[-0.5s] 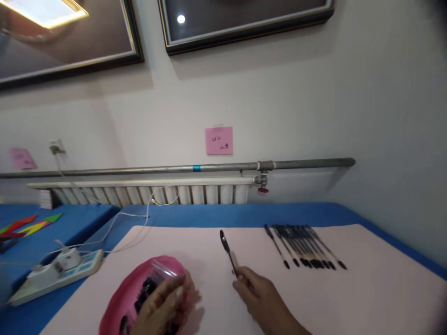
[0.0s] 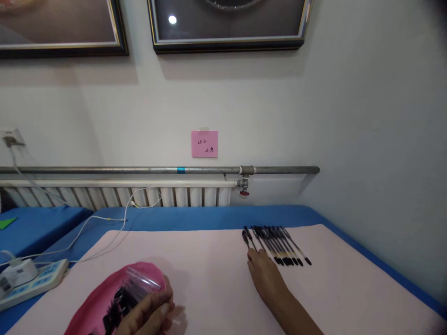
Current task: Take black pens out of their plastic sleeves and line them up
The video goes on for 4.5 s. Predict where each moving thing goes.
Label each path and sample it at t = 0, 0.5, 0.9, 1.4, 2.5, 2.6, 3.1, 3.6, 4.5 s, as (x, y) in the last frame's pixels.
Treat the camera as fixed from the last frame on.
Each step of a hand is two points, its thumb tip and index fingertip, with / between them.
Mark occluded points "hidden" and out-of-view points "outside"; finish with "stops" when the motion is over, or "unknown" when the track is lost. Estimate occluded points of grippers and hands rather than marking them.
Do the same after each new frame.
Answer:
pen with clear barrel: hidden hidden hidden hidden (143, 278) (151, 285) (207, 283) (210, 284) hidden
right hand: (245, 259)/(247, 259) (248, 258)/(246, 261) (223, 279)/(220, 278) (222, 277)/(221, 279) (216, 278)/(215, 287) (206, 284)/(203, 293) (204, 293)/(207, 301) (207, 289)/(210, 297) unknown

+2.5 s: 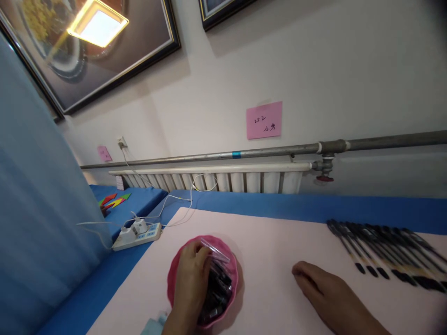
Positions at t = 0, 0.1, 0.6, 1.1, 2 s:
pen with clear barrel: (215, 250) (224, 258) (283, 274) (288, 276) hidden
left hand: (208, 255)/(214, 253) (220, 258)/(227, 256) (191, 258)/(197, 250) (191, 275)/(201, 273) (226, 257)/(223, 249)
right hand: (294, 272)/(293, 281) (283, 275)/(279, 283) (281, 282)/(287, 292) (284, 279)/(289, 289) unknown

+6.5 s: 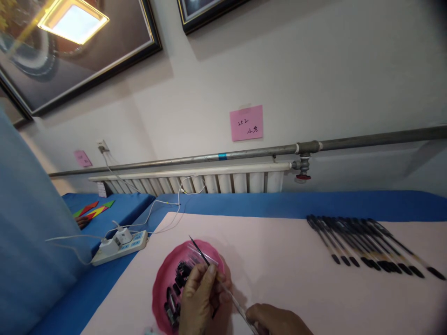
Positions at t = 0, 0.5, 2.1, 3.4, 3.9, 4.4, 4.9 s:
pen with clear barrel: hidden (260, 293) hidden hidden (250, 312) (260, 294) (268, 279)
thin black ink refill: (204, 258) (256, 280) hidden hidden hidden hidden hidden
black pen grip tip: hidden hidden (212, 271) (226, 274) (236, 280) (248, 267) (260, 255)
left hand: (218, 262)/(213, 269) (190, 256)/(191, 252) (214, 269)/(210, 259) (231, 275)/(226, 271) (243, 283)/(239, 278) (171, 257)/(175, 252) (180, 266)/(183, 267)

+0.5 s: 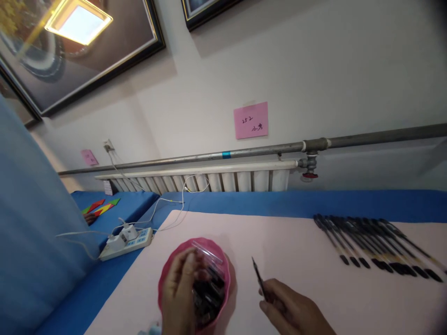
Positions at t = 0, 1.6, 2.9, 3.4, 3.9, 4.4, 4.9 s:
pen with clear barrel: (265, 292) hidden hidden (255, 310) (265, 294) (274, 278) (274, 277)
black pen grip tip: hidden (217, 269) (231, 273) (241, 279) (253, 266) (265, 255) (265, 255)
left hand: (195, 254)/(196, 250) (219, 267)/(215, 257) (235, 273)/(231, 269) (248, 282)/(244, 277) (175, 254)/(180, 249) (184, 264)/(187, 264) (186, 267)/(191, 264)

